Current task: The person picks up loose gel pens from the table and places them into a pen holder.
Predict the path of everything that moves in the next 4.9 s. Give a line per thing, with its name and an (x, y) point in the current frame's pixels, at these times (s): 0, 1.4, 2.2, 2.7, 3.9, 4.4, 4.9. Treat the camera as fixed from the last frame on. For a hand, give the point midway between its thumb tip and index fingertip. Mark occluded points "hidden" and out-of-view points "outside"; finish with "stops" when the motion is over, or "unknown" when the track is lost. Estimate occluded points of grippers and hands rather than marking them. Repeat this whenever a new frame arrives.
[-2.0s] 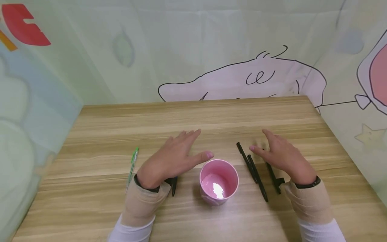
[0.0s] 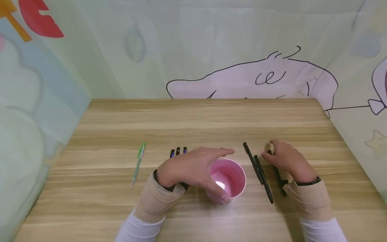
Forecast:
black gel pen: (278, 174) (278, 173) (276, 161) (276, 155) (273, 145) (271, 144) (269, 144)
pink pen holder cup: (227, 181) (228, 180) (231, 176) stops
right hand: (257, 148) (262, 151) (262, 140) (265, 135) (272, 125) stops

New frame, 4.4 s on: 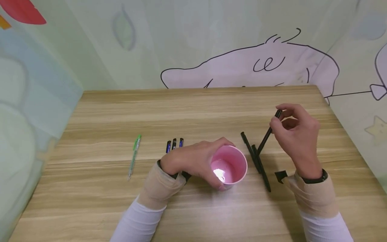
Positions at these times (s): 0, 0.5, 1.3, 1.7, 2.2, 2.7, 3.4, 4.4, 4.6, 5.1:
black gel pen: (268, 134) (266, 134) (263, 134) (264, 133) (261, 133) (257, 134) (253, 135) (248, 138) (248, 138) (244, 139)
right hand: (268, 114) (267, 113) (268, 113) (272, 111) (269, 112) (266, 113) (261, 115) (257, 117) (257, 118) (254, 120)

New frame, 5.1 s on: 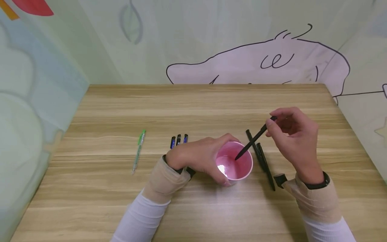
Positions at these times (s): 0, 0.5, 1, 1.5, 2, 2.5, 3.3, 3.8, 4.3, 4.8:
black gel pen: (255, 138) (253, 140) (235, 159) stops
right hand: (262, 119) (257, 121) (253, 125) (252, 127) (248, 128) (244, 131) stops

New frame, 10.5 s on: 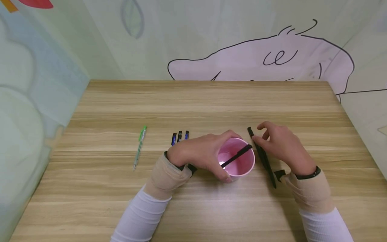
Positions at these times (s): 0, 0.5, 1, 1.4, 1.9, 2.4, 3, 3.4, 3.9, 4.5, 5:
right hand: (248, 134) (248, 135) (248, 135) (249, 136) (250, 137) (250, 138) (251, 137) (251, 138) (251, 139) (252, 142) (254, 136)

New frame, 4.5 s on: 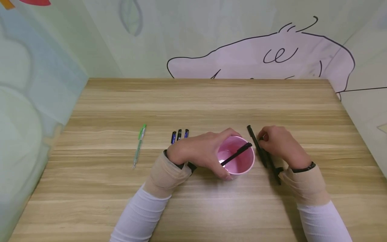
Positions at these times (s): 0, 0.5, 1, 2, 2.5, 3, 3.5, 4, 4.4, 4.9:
black gel pen: (271, 161) (270, 158) (269, 156) (267, 153) (265, 150) (265, 148) (265, 147) stops
right hand: (252, 140) (254, 135) (254, 133) (254, 131) (255, 127) (256, 125) stops

